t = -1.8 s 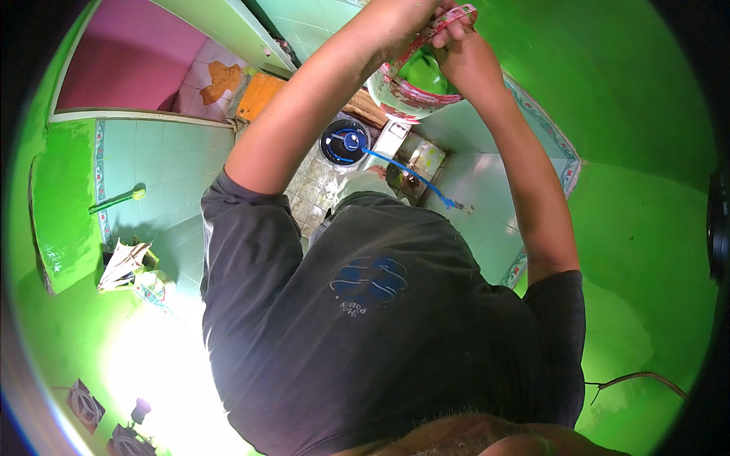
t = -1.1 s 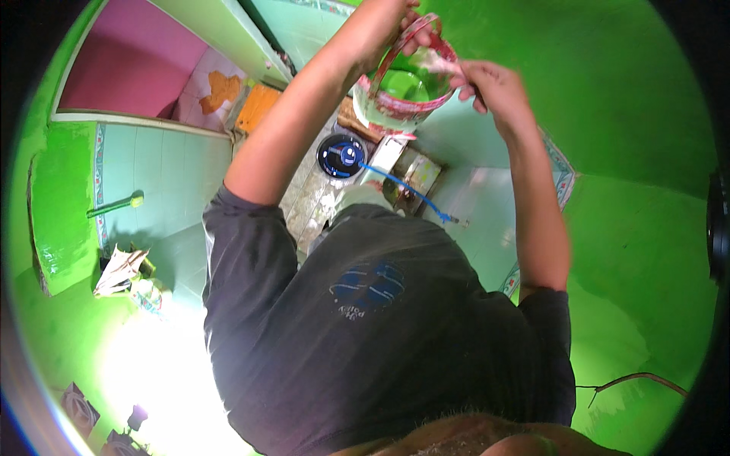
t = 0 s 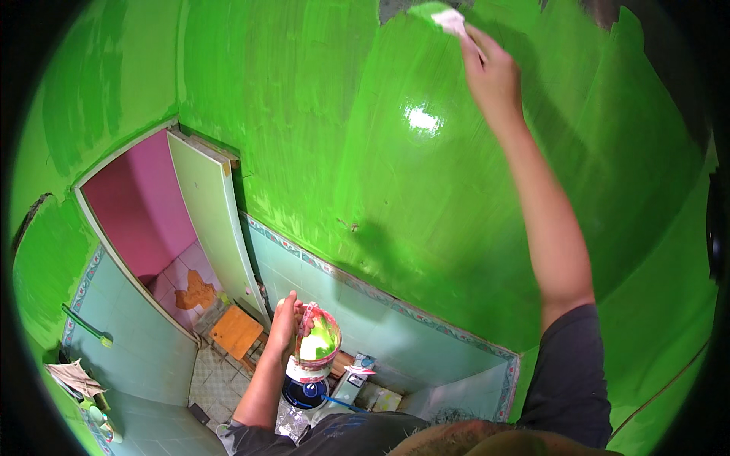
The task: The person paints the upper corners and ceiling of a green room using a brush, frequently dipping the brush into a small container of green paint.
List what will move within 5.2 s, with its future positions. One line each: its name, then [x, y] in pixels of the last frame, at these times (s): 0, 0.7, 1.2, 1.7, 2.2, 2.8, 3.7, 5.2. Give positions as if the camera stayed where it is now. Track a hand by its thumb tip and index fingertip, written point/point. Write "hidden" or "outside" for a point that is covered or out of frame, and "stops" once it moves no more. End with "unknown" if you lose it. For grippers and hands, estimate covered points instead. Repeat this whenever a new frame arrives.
white-handled paintbrush: [455, 26] hidden hidden [371, 31] [363, 29] [384, 35] [425, 10] [417, 28]
left hand: [289, 292]/[299, 304] [297, 302]/[304, 311] [293, 306]/[297, 316] [292, 309]/[297, 317] [304, 311]/[307, 317] [297, 313]/[302, 321] [297, 318]/[299, 327] [304, 322]/[306, 330]
right hand: [465, 39]/[468, 31] outside [407, 6]/[409, 5] [380, 43]/[386, 45] [372, 44]/[374, 45] [399, 41]/[407, 43] [451, 9]/[460, 14] [441, 28]/[451, 30]

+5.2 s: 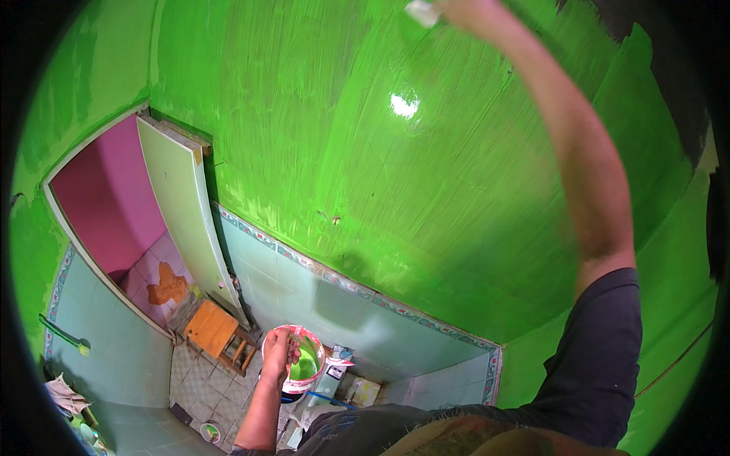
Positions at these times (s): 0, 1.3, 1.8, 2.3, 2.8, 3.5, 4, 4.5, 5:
small red and white paint bucket: [298, 359] [314, 368] [322, 367] [332, 375] [336, 374] [343, 372] [344, 370] [344, 372] [349, 369]
white-handled paintbrush: [427, 13] [518, 62] [559, 45] [607, 87] [578, 157] [643, 119] [623, 172] [596, 219] hidden
left hand: [287, 326]/[290, 335] [304, 330]/[304, 340] [312, 331]/[311, 339] [328, 335]/[326, 343] [329, 334]/[327, 342] [335, 333]/[334, 341] [340, 331]/[337, 339] stops
right hand: [454, 15]/[463, 19] [539, 58]/[541, 62] [566, 61]/[569, 69] [628, 89]/[623, 94] [589, 166]/[586, 166] [645, 127]/[642, 125] [675, 126]/[672, 121] [616, 226]/[611, 222] [683, 144]/[680, 138]

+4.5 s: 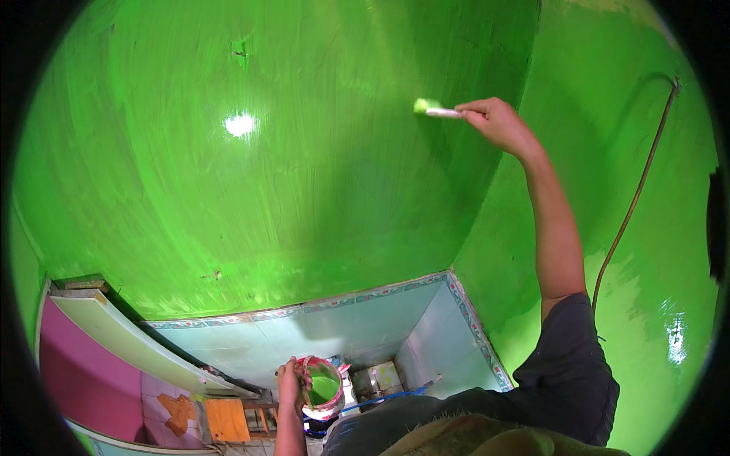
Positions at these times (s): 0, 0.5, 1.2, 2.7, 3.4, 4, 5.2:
small red and white paint bucket: [321, 389] [323, 384] [326, 382] [330, 391] [340, 392] [329, 387] outside
white-handled paintbrush: [440, 112] hidden hidden [429, 243] [406, 202] [437, 357] [430, 373]
left hand: [291, 357]/[297, 364] [293, 357]/[298, 364] [301, 354]/[305, 361] [305, 360]/[311, 367] [312, 369]/[318, 374] [304, 370]/[305, 375] [280, 444]/[283, 445]
right hand: [467, 104]/[461, 103] outside outside [439, 243]/[436, 241] [408, 228]/[408, 208] [442, 362]/[442, 368] [435, 373]/[437, 377]

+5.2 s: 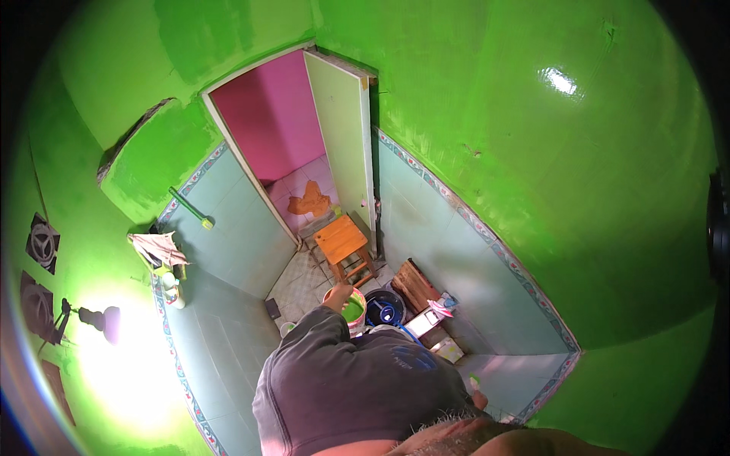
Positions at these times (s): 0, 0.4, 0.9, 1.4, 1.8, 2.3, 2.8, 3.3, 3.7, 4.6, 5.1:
small red and white paint bucket: [348, 310] [357, 298] [365, 298] [348, 305] [369, 298] [409, 295] [454, 330] [472, 344] [475, 351] [465, 338] [463, 316]
white-handled paintbrush: [474, 385] [475, 384] [472, 390] [469, 396] [466, 400] [444, 411] [437, 424] [445, 417] [453, 413] [466, 407] [468, 405]
left hand: [352, 287]/[352, 290] [365, 278]/[364, 282] [366, 283]/[365, 289] [362, 291]/[359, 292] [378, 285]/[374, 286] [427, 286]/[414, 292] [472, 315]/[465, 319] [494, 337]/[485, 340] [494, 344]/[487, 347] [481, 325]/[471, 328] [479, 302]/[468, 312]
right hand: [476, 390]/[472, 393] [476, 388]/[472, 394] [477, 377]/[473, 383] [476, 374]/[472, 380] [468, 395]/[463, 400] [446, 419]/[443, 420] [441, 427]/[435, 427] [448, 422]/[444, 423] [453, 421]/[450, 421] [462, 417]/[462, 414] [463, 415]/[464, 412]

